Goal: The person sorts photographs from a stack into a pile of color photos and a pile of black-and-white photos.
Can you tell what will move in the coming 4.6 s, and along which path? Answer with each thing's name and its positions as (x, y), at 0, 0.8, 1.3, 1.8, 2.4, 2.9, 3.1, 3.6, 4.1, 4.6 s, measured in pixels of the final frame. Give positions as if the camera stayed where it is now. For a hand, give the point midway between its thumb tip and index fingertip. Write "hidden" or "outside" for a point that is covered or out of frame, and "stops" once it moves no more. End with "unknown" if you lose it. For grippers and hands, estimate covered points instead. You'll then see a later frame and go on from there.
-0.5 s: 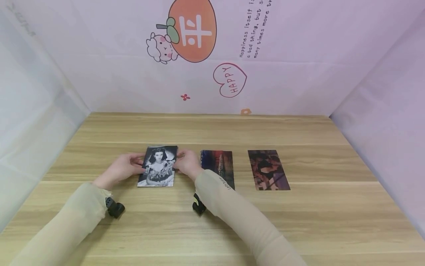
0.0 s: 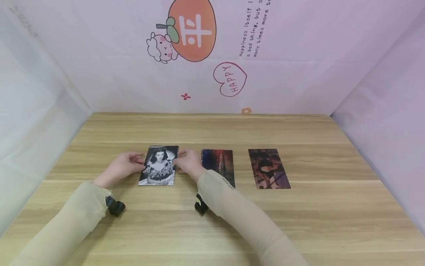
left hand: (149, 161) (163, 155) (182, 154) (202, 157) (208, 162) stops
right hand: (179, 159) (201, 148) (221, 150) (238, 154) (243, 159) (240, 162) (239, 163) (238, 164) (236, 163) (241, 158)

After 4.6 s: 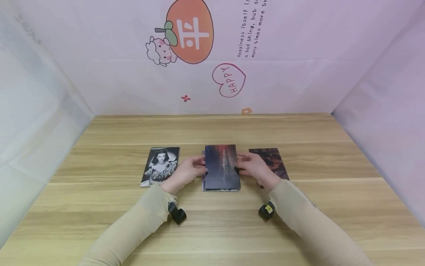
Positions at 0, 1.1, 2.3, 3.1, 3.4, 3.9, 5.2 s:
dark red and blue sunset ship photo: (222, 167) (240, 163) (271, 167) stops
left hand: (210, 163) (227, 159) (258, 165) (258, 165) (258, 165) (258, 165) (240, 161)
right hand: (241, 158) (260, 156) (287, 160) (287, 162) (286, 162) (285, 162) (259, 159)

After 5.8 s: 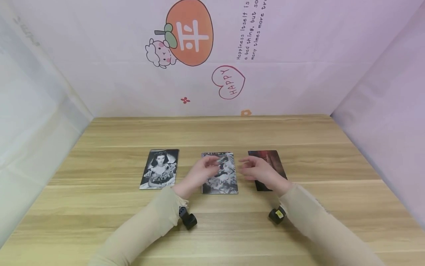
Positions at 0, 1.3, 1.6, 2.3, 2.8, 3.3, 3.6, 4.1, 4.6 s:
black-and-white photo of a woman in white ruffles: (220, 173) (219, 173) (220, 173) (219, 172) (219, 172) (212, 168) (208, 167) (196, 167) (175, 166)
left hand: (223, 163) (207, 165) (207, 166) (207, 165) (207, 167) (200, 162) (194, 161) (182, 161) (164, 160)
right hand: (244, 166) (236, 167) (235, 167) (239, 163) (238, 164) (233, 161) (228, 159) (215, 158) (196, 157)

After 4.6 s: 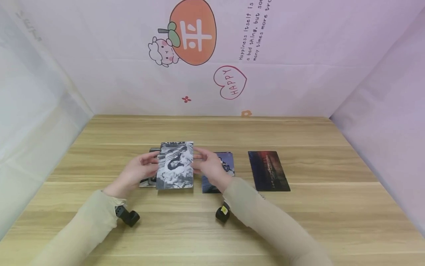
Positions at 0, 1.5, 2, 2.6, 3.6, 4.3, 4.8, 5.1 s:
black-and-white photo of a woman in white ruffles: (175, 165) (159, 168) stops
left hand: (164, 159) (150, 163) (152, 164) (153, 162) (164, 158) (192, 160) (204, 165) (208, 166)
right hand: (196, 156) (179, 160) (179, 161) (180, 161) (196, 154) (221, 162) (233, 163) (237, 162)

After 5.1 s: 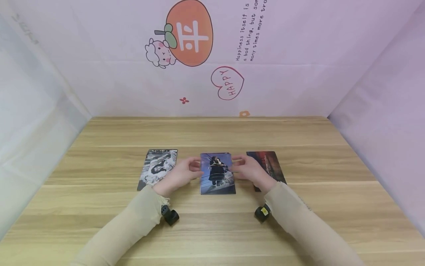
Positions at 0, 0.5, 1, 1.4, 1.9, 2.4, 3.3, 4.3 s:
blue-purple photo of a couple on a ship's bow: (218, 174) (218, 174) (217, 174) (217, 174) (218, 174) (218, 173) (223, 170) (257, 169)
left hand: (206, 167) (208, 167) (208, 167) (208, 168) (208, 168) (208, 168) (210, 166) (245, 165)
right hand: (235, 163) (235, 163) (235, 163) (235, 163) (234, 164) (235, 163) (241, 162) (275, 160)

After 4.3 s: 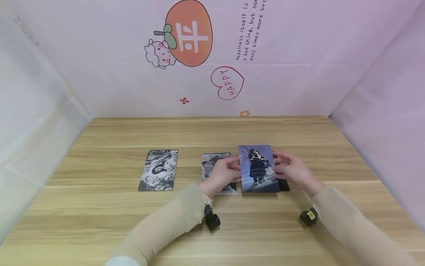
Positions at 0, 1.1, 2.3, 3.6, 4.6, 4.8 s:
blue-purple photo of a couple on a ship's bow: (258, 168) (268, 169) stops
left hand: (245, 165) (255, 167) (252, 166) (223, 165) (205, 164) (205, 164)
right hand: (276, 160) (282, 163) (283, 160) (247, 166) (237, 166) (237, 166)

